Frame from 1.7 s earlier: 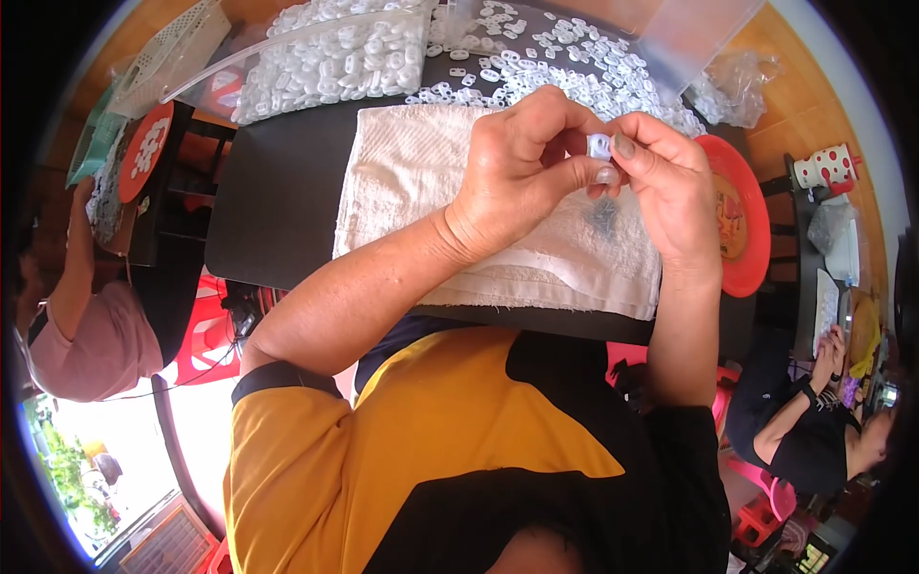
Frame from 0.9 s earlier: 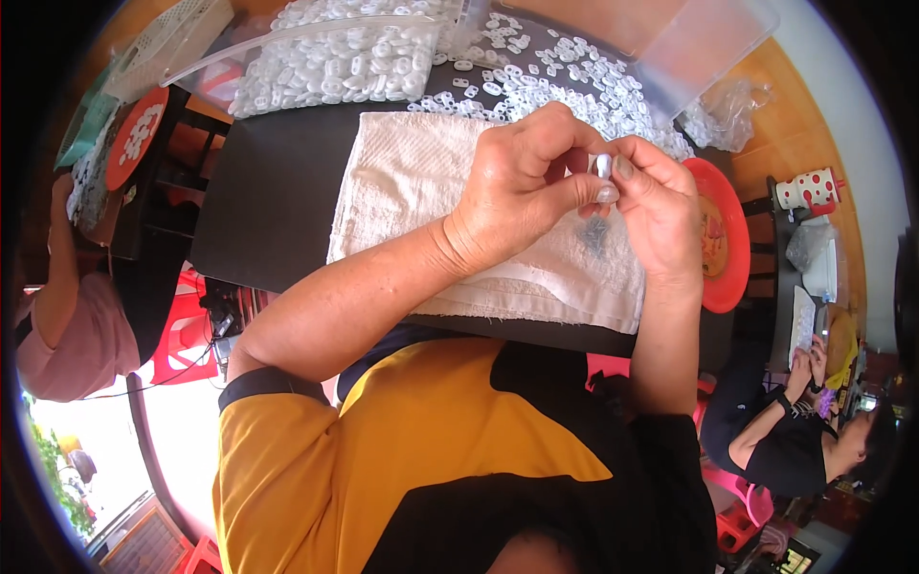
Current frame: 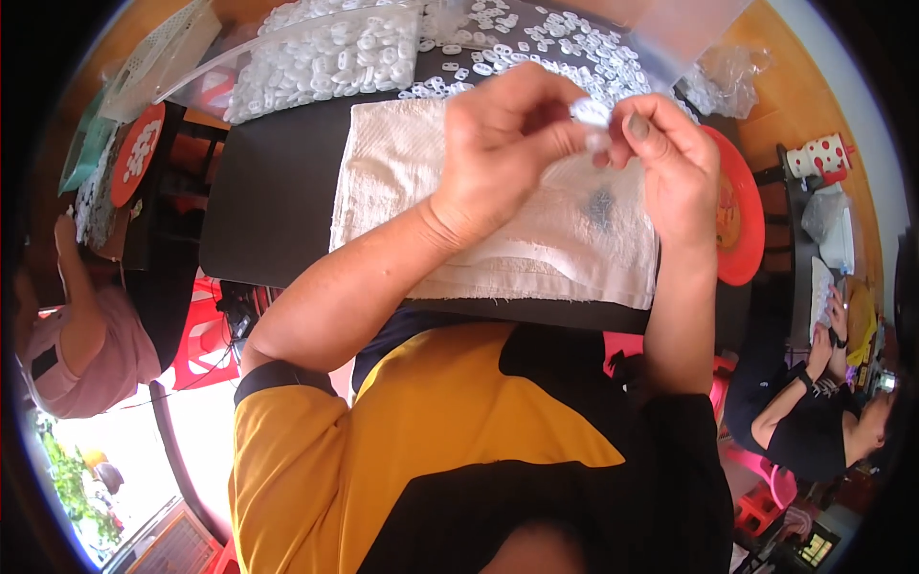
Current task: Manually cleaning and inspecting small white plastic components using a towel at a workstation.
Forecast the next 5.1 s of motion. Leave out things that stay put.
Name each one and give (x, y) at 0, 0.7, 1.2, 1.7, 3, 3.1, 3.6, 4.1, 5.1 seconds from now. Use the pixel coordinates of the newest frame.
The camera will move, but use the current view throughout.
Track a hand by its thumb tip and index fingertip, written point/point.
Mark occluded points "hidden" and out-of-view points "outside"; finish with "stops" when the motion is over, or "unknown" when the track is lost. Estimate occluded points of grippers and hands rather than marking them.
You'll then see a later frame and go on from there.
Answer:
small white plastic insert: hidden hidden hidden hidden hidden hidden hidden (513, 119) (582, 120)
left hand: (587, 129)/(578, 104) (551, 79)/(551, 73) (563, 140)/(563, 149) (558, 139)/(565, 145) (538, 102)/(530, 68) (531, 90)/(528, 62) (534, 98)/(530, 90) (506, 121)/(512, 110) (571, 113)/(569, 116)
right hand: (629, 118)/(619, 128) (614, 162)/(610, 154) (576, 150)/(574, 138) (575, 147)/(575, 141) (562, 175)/(557, 170) (561, 173)/(557, 169) (568, 165)/(572, 158) (572, 158)/(575, 151) (598, 113)/(594, 113)

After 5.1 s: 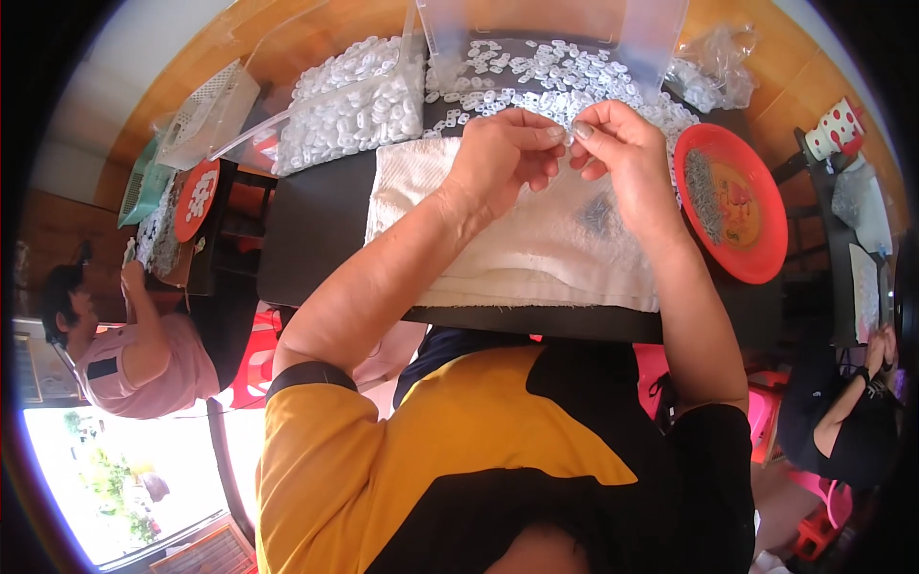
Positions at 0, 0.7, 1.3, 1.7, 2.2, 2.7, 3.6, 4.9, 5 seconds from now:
left hand: (556, 134)/(557, 137) (561, 141)/(565, 145) (571, 150)/(574, 155) (554, 134)/(558, 139) (552, 135)/(556, 136) (556, 144)/(555, 145) (556, 140)/(558, 142) (621, 234)/(623, 230) (623, 231)/(623, 228)
right hand: (579, 128)/(577, 129) (576, 138)/(579, 131) (581, 137)/(579, 130) (590, 130)/(588, 127) (583, 134)/(581, 131) (570, 144)/(573, 143) (582, 138)/(583, 136) (493, 93)/(485, 90) (497, 98)/(488, 97)

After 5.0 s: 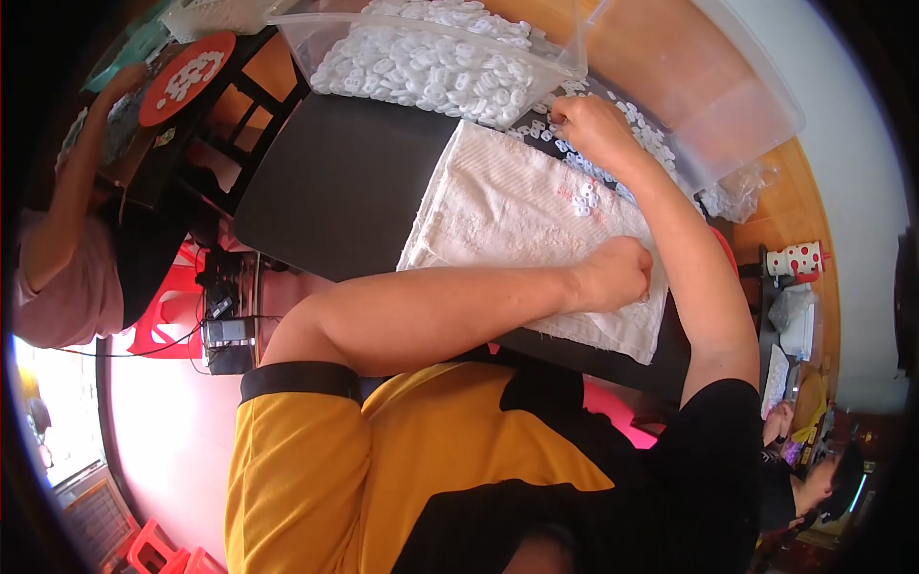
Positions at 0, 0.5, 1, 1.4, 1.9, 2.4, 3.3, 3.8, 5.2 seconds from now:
white oval plastic housing: hidden (565, 130) (657, 205) (658, 209) (661, 210) (649, 212) (659, 212) (658, 212) (658, 223)
left hand: (641, 295)/(640, 292) (636, 289)/(637, 287) (640, 208)/(637, 211) (638, 205)/(634, 206) (639, 206)/(635, 210) (636, 206)/(637, 210) (634, 204)/(633, 209) (634, 208)/(634, 213) (654, 235)/(659, 213)
right hand: (570, 129)/(559, 122) (583, 131)/(568, 118) (664, 210)/(660, 195) (663, 214)/(661, 200) (665, 217)/(667, 200) (659, 216)/(655, 206) (668, 217)/(666, 204) (668, 217)/(666, 203) (671, 222)/(655, 223)

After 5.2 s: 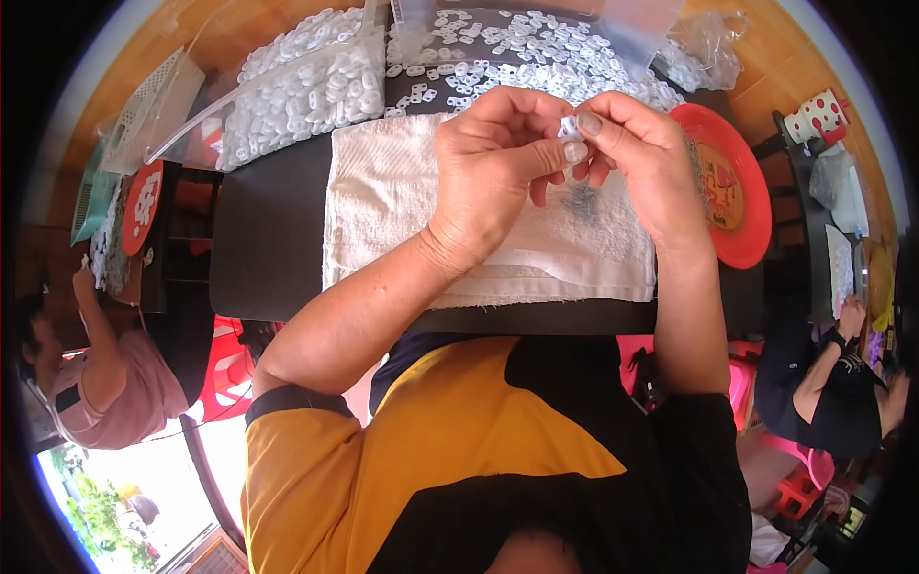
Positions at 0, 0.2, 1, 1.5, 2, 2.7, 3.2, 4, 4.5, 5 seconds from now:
white oval plastic housing: (570, 126) (572, 128) (572, 151) (571, 133) hidden hidden hidden hidden hidden hidden
left hand: (569, 143)/(564, 115) (579, 150)/(573, 116) (588, 182)/(580, 151) (589, 158)/(576, 132) outside (493, 129)/(489, 123) (544, 154)/(536, 148) (543, 137)/(549, 145) (536, 133)/(539, 141) (542, 140)/(545, 143)
right hand: (585, 117)/(572, 127) (585, 115)/(573, 130) (589, 139)/(578, 161) (599, 110)/(579, 135) (615, 90)/(601, 113) (598, 151)/(587, 144) (590, 151)/(589, 146) (569, 147)/(564, 131) (570, 143)/(560, 130) (578, 137)/(569, 125)

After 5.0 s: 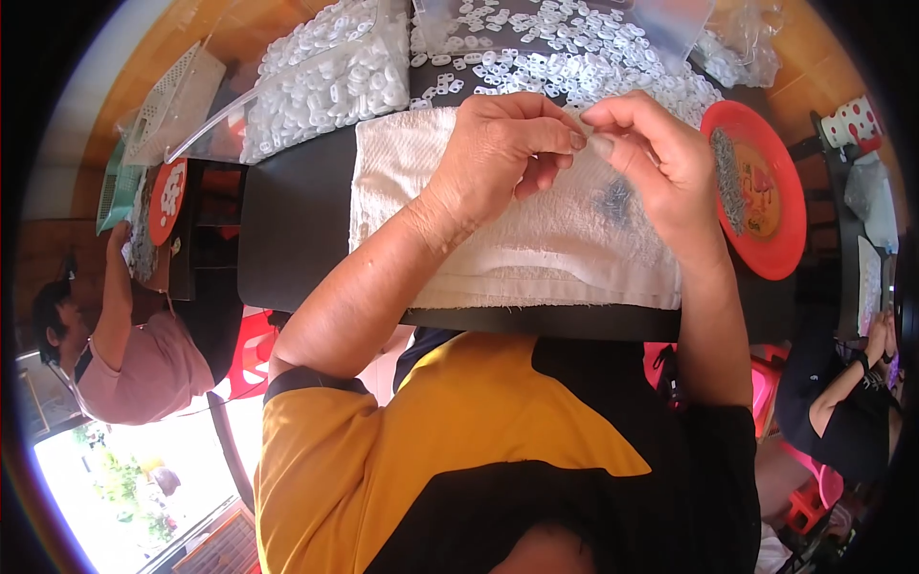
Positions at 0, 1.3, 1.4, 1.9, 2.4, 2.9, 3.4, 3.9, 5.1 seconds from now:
left hand: (572, 136)/(575, 139) (538, 155)/(540, 140) (540, 158)/(542, 142) (572, 130)/(570, 135) (588, 133)/(589, 132) (562, 108)/(575, 114) (566, 121)/(572, 112) (569, 123)/(571, 117) (574, 131)/(573, 129)
right hand: (610, 134)/(600, 123) (606, 121)/(606, 116) (606, 124)/(606, 118) (596, 122)/(598, 113) (603, 117)/(602, 108) (614, 116)/(607, 107) (596, 123)/(599, 119) (586, 126)/(582, 125) (589, 132)/(585, 137)

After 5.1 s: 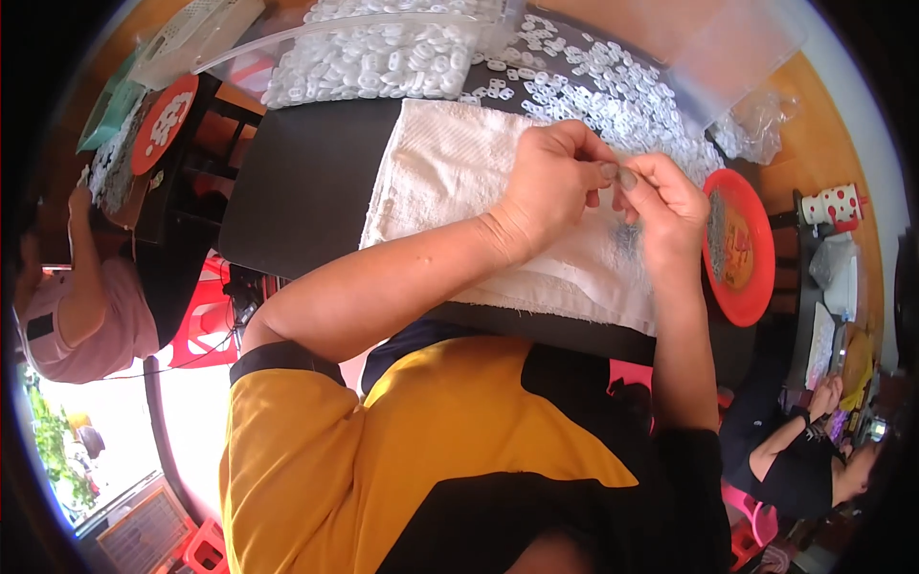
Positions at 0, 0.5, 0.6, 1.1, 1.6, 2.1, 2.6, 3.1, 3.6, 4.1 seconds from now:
white oval plastic housing: hidden hidden hidden hidden (603, 79) (625, 136) (630, 138) (626, 142) (634, 155) (635, 164)
left hand: (611, 167)/(609, 165) (620, 223)/(623, 222) (620, 224)/(624, 222) (622, 228)/(625, 229) (612, 178)/(614, 174) (606, 138)/(602, 138) (606, 138)/(604, 136) (608, 143)/(606, 140) (625, 168)/(626, 145) (628, 183)/(642, 151)
right hand: (623, 171)/(617, 174) (572, 80)/(552, 71) (566, 79)/(546, 69) (552, 79)/(540, 76) (606, 81)/(599, 77) (638, 138)/(622, 138) (644, 138)/(628, 136) (642, 144)/(625, 146) (659, 149)/(637, 155) (654, 161)/(634, 166)

